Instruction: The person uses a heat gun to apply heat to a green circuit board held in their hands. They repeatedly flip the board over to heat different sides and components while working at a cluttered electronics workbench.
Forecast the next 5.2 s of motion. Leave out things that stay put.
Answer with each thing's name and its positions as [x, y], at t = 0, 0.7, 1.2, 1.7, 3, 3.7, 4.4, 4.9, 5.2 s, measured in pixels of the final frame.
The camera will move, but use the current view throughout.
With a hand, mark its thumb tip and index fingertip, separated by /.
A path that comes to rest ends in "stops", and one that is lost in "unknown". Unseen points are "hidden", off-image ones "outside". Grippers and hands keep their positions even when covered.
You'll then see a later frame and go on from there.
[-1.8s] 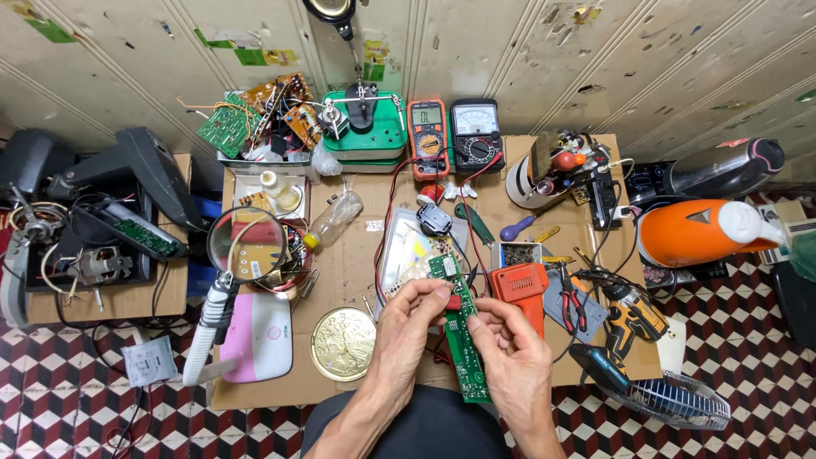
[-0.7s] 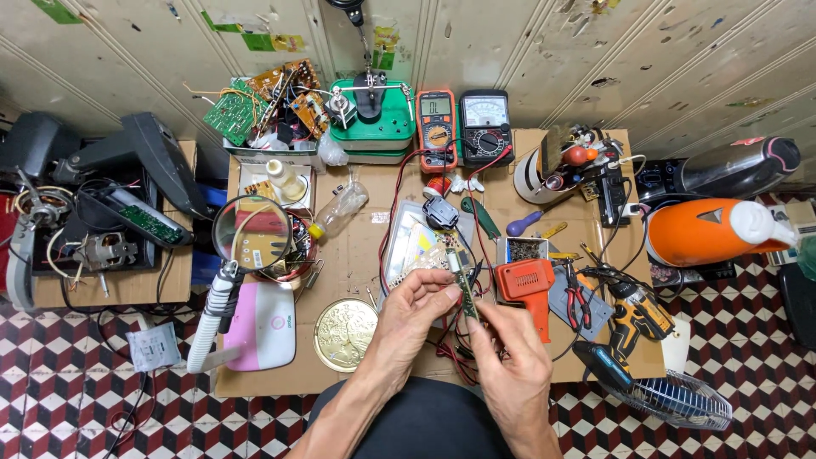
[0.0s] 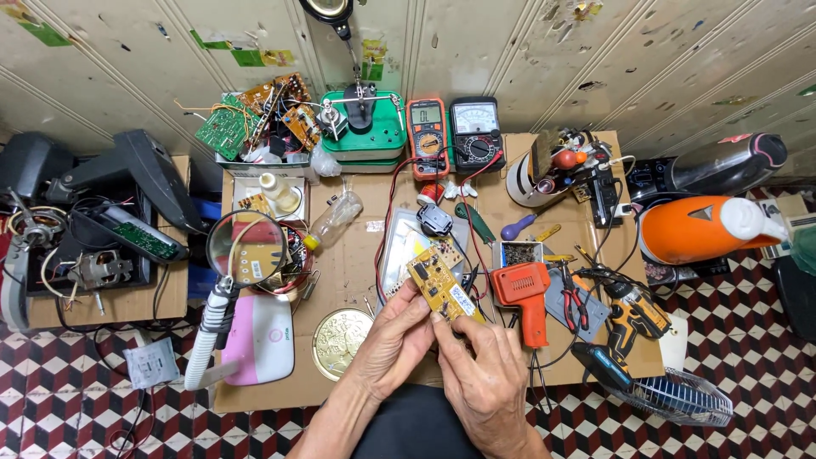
green circuit board: [447, 293] [458, 320] [459, 331] [458, 333] [455, 337] [455, 317] [448, 324] [456, 350] [447, 363]
left hand: [425, 298]/[436, 266] [432, 287]/[441, 288] [434, 285]/[442, 292] [434, 287]/[449, 291] [431, 293]/[442, 294] [426, 294]/[440, 291] [422, 295]/[430, 296] [436, 304]/[445, 307] [435, 313]/[444, 316]
right hand: [443, 342]/[438, 313] [468, 328]/[472, 305] [473, 329]/[477, 311] [470, 331]/[473, 311] [465, 334]/[466, 314] [462, 334]/[468, 311] [439, 346]/[448, 319] [464, 309]/[458, 299] [462, 316]/[455, 311]

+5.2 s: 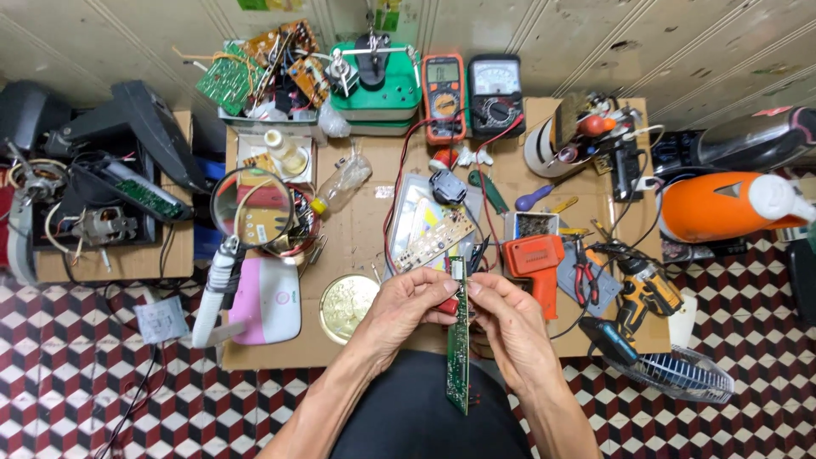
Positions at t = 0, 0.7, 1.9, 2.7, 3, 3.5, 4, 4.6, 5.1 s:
green circuit board: [459, 334] [452, 348] [450, 352] [450, 349] [453, 346] [453, 335] [439, 342] stops
left hand: [449, 283]/[457, 287] [447, 297]/[452, 302] [447, 304]/[449, 308] [410, 283]/[431, 281] [433, 298]/[445, 296] [435, 299]/[437, 297] [431, 294]/[443, 301] [435, 298]/[441, 304] [430, 295]/[433, 299]
right hand: [476, 288]/[469, 282] [472, 301]/[469, 299] [471, 307]/[467, 306] [473, 302]/[467, 300] [479, 300]/[474, 296] [464, 331]/[454, 309] [446, 335]/[433, 309] [524, 301]/[526, 291] [536, 291]/[564, 269]

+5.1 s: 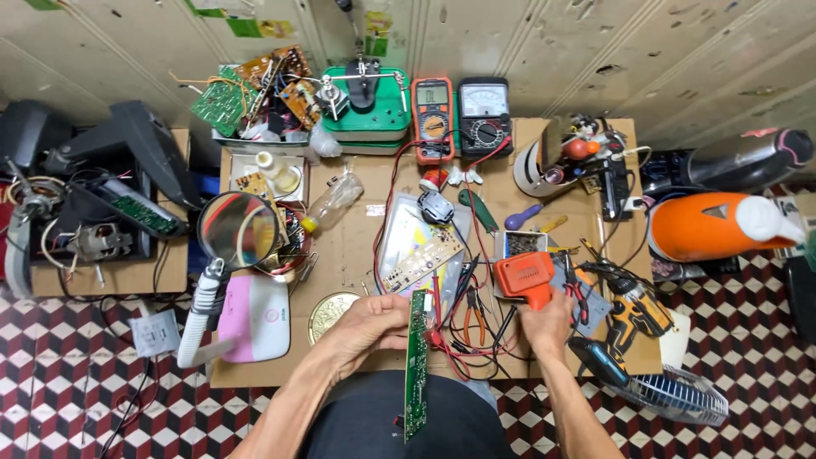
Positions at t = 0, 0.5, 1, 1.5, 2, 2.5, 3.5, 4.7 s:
green circuit board: [417, 362] [422, 371] [420, 366] [450, 347] [468, 354] [485, 366] [488, 361] [490, 358]
orange soldering gun: [525, 275] [610, 383] [739, 391] [757, 458] [671, 329] [610, 321] [604, 317] [601, 310]
left hand: [411, 313]/[413, 316] [420, 319]/[426, 323] [416, 318]/[424, 317] [435, 295]/[446, 299] [441, 311]/[450, 311] [458, 323]/[461, 322] [467, 315]/[469, 313] [469, 314]/[473, 312]
right hand: [523, 307]/[551, 286] [544, 395]/[553, 373] [618, 367]/[637, 334] [669, 434]/[677, 402] [599, 366]/[590, 338] [583, 360]/[560, 306] [578, 354]/[560, 313] [581, 350]/[564, 295]

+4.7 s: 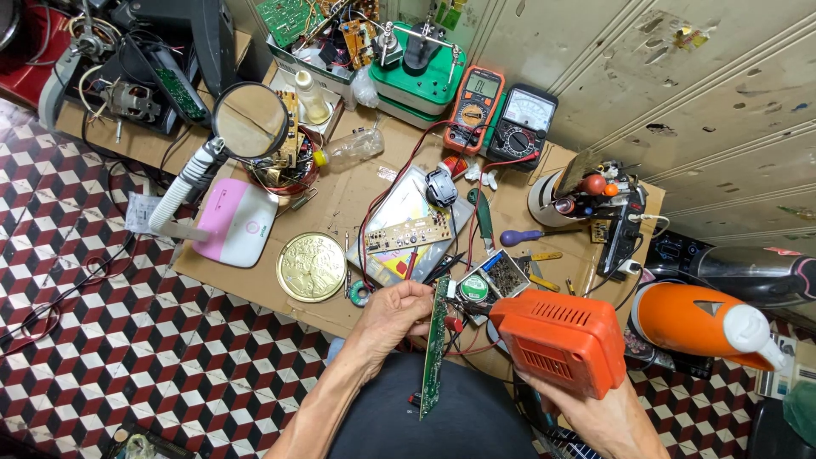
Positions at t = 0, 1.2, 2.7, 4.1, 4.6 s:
orange soldering gun: [558, 340] [567, 344] [574, 355] stops
right hand: [525, 373]/[530, 317] [533, 377]/[538, 326] [533, 385]/[546, 327] [532, 386]/[542, 378] [533, 384]/[542, 375]

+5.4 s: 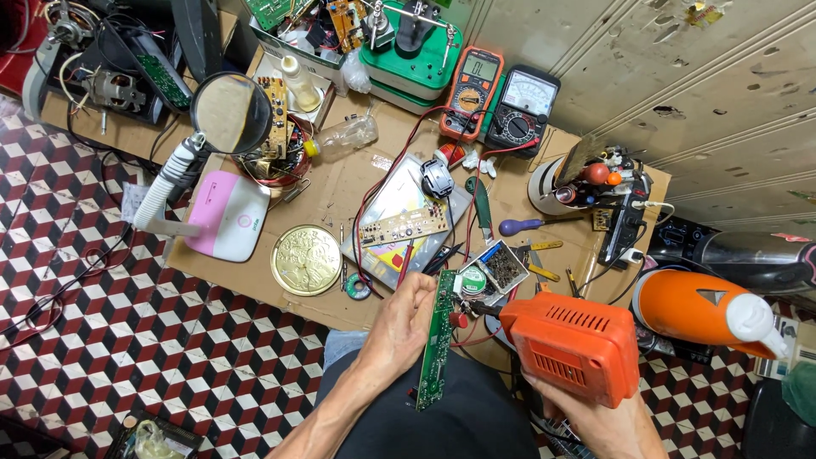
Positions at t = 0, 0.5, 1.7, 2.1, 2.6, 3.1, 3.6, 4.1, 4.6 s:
green circuit board: [437, 339] [440, 341] [441, 339] [437, 331] [435, 319] [438, 323] [426, 319] [430, 309] [426, 310]
orange soldering gun: [570, 346] [576, 349] [589, 350] [591, 329] [498, 283] stops
left hand: [435, 292]/[436, 296] [442, 294]/[443, 297] [440, 285]/[452, 290] [418, 271]/[444, 285] [417, 268]/[442, 268] [412, 262]/[444, 266] [405, 265]/[430, 266] [403, 275]/[406, 264] [430, 287]/[429, 280]
right hand: [530, 377]/[544, 322] [534, 380]/[538, 328] [546, 380]/[553, 324] [568, 334]/[590, 304] [502, 303]/[527, 290] [500, 303]/[525, 280] [492, 317]/[484, 310] [432, 339]/[436, 319] [462, 318]/[455, 304]

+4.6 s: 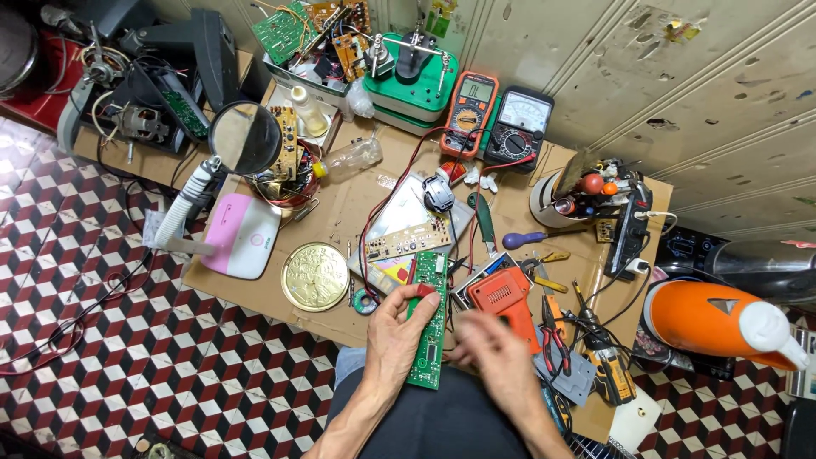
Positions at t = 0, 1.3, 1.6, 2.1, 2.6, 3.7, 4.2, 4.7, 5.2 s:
right hand: [465, 329]/[459, 317] [507, 328]/[528, 293] [507, 326]/[527, 292] [508, 325]/[529, 293] [509, 326]/[526, 290] stops

